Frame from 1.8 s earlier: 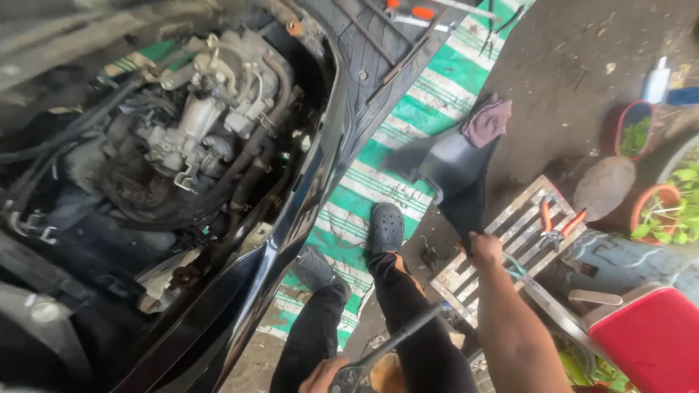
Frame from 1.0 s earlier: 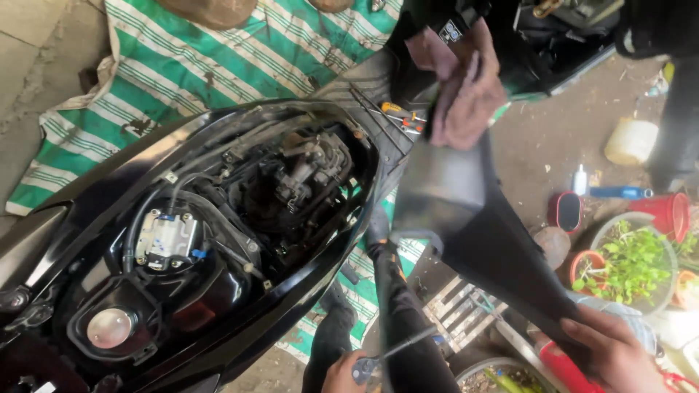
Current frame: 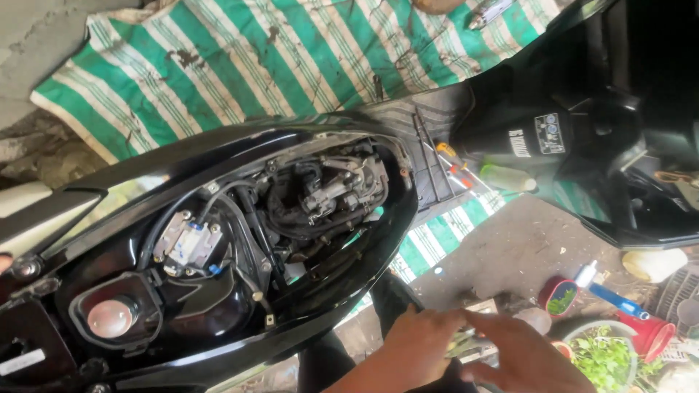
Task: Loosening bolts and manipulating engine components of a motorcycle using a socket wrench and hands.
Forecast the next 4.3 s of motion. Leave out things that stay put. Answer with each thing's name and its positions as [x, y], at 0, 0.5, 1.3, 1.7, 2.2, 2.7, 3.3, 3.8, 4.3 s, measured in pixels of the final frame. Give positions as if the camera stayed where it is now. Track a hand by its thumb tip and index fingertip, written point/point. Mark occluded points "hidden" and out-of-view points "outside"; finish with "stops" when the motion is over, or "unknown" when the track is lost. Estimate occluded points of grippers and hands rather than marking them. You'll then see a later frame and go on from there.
ratchet wrench: [406, 277] [436, 201] [385, 180] [382, 180] [386, 186] [398, 181] [393, 181] [402, 184] [399, 191]
long black socket: hidden [393, 189] [364, 175] [362, 174] [362, 177] hidden hidden hidden hidden
left hand: [449, 356]/[467, 322] [339, 193]/[357, 180] [346, 178]/[353, 170] [346, 179]/[353, 167] [349, 180]/[354, 164] [371, 175]/[372, 167] [370, 178]/[370, 178] [387, 188]/[378, 183] [374, 160]/[372, 169]
right hand: [459, 369]/[461, 312] [413, 207]/[433, 204] [363, 182]/[386, 186] [360, 195]/[389, 180] [376, 203]/[389, 181] [385, 197]/[382, 177] [383, 182]/[380, 179] [381, 185]/[384, 181] [407, 194]/[414, 206]

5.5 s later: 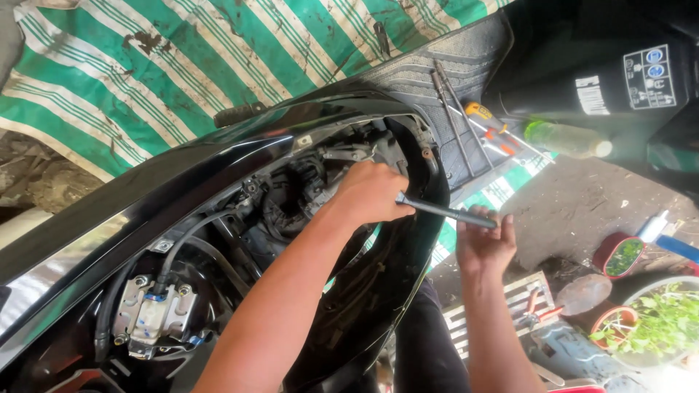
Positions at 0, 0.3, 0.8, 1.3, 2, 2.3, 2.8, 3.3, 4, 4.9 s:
ratchet wrench: [442, 211] [441, 207] [439, 197] [446, 175] [458, 185] [449, 181] [454, 194] [454, 199] [465, 193] [457, 180]
long black socket: hidden hidden hidden hidden [409, 176] [405, 174] [389, 176] hidden hidden hidden
left hand: [410, 214]/[399, 195] [413, 209]/[400, 192] [414, 201]/[399, 187] [414, 179]/[399, 180] [332, 177]/[336, 173] [330, 182]/[336, 175] [333, 182]/[338, 176] [403, 193]/[416, 164] [418, 204]/[418, 185] [434, 194]/[428, 181]
right hand: [511, 217]/[499, 218] [507, 207]/[490, 217] [506, 181]/[499, 193] [470, 165]/[494, 141] [444, 187]/[453, 197] [443, 178]/[443, 198] [417, 193]/[436, 197] [396, 186]/[418, 176] [538, 184]/[524, 176] [524, 149]/[513, 163]

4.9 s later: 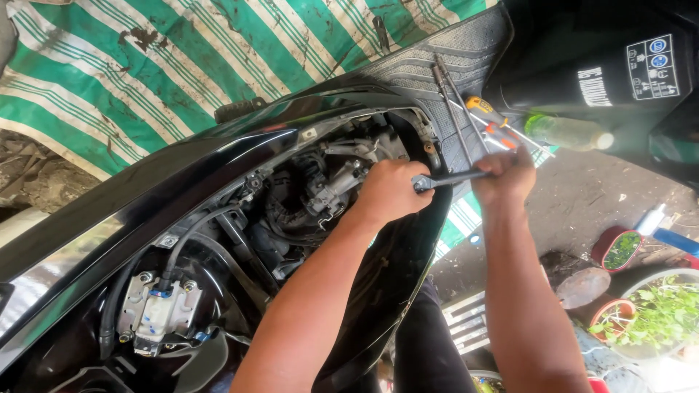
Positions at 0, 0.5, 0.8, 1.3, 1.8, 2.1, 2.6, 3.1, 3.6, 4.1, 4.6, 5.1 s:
ratchet wrench: [459, 177] [446, 170] [457, 164] [478, 163] [465, 160] [455, 148] [455, 148] hidden hidden hidden hidden hidden
long black socket: hidden hidden [388, 194] [393, 188] [397, 192] [398, 188] [384, 180] [389, 176] [384, 174] [387, 169] [389, 170] [397, 171]
left hand: [436, 191]/[430, 178] [427, 188]/[419, 176] [400, 210]/[396, 174] [389, 193]/[401, 179] [398, 189]/[402, 180] [396, 189]/[399, 177] [292, 297]/[274, 252] [233, 310]/[232, 303] [221, 356]/[207, 326] [219, 361]/[200, 341] [212, 361]/[192, 339] [211, 359]/[191, 338]
right hand: [525, 146]/[514, 159] [428, 150]/[467, 109] [396, 192]/[423, 188] [457, 158]/[461, 175] [462, 156]/[467, 151] [421, 180]/[428, 167] [404, 190]/[395, 178] [404, 181]/[401, 163] [398, 176]/[397, 169] [399, 174]/[397, 163] [401, 174]/[399, 159] [390, 173]/[403, 164]

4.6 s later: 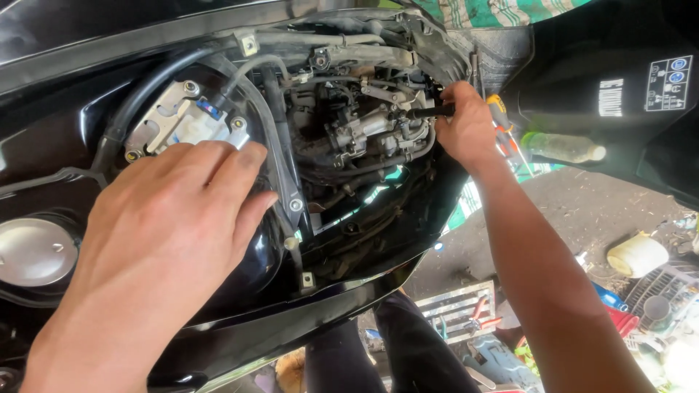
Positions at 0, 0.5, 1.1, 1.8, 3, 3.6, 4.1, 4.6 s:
long black socket: [430, 111] [440, 112] [429, 111] [430, 113] [426, 98] [420, 102] [423, 103] [427, 103]
left hand: [262, 197]/[251, 157] [260, 195]/[247, 157] [266, 199]/[255, 157] [269, 199]/[259, 159] [272, 205]/[261, 163] stops
right hand: [441, 118]/[443, 102] [434, 112]/[447, 108] [438, 112]/[445, 102] [440, 104]/[453, 105] [419, 93]/[435, 89] [421, 108]/[434, 87] [417, 101]/[433, 93] [418, 97]/[437, 97]

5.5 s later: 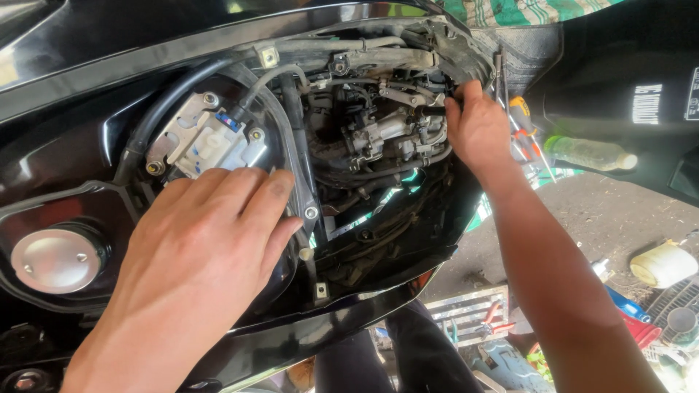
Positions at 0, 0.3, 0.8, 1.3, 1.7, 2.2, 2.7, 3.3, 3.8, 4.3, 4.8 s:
long black socket: [439, 110] [442, 109] [441, 109] [441, 109] [441, 112] [439, 108] [452, 118] [448, 116] [448, 118] [456, 116] [446, 119]
right hand: [448, 100]/[461, 100] [446, 108]/[459, 97] [446, 104]/[456, 99] [446, 114]/[458, 93] [445, 117]/[452, 100] [446, 102]/[459, 102] [476, 114]/[478, 114] [464, 122]/[460, 107] [459, 131]/[465, 98] [451, 116]/[472, 106] [455, 108]/[467, 116]

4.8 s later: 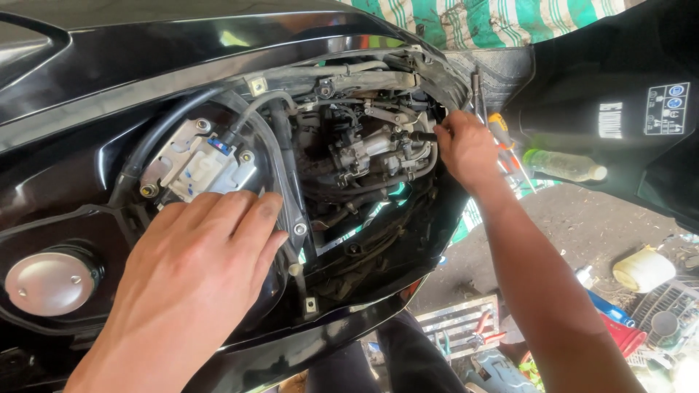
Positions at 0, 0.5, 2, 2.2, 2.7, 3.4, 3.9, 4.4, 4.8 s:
long black socket: [428, 136] [429, 134] [427, 137] [428, 137] [425, 140] [426, 138] [468, 188] [432, 191] [432, 197]
left hand: [277, 236]/[271, 203] [280, 236]/[273, 202] [359, 234]/[372, 210] [393, 171]/[408, 160] [400, 146]/[413, 136] [399, 137]/[409, 137] [407, 142]/[404, 142] [379, 121]/[382, 120] [385, 137]/[385, 137]
right hand: [437, 126]/[448, 134] [440, 128]/[451, 124] [438, 130]/[447, 130] [436, 143]/[443, 124] [432, 150]/[442, 134] [445, 142]/[440, 128] [489, 201]/[491, 201] [449, 201]/[456, 201] [440, 200]/[447, 200]

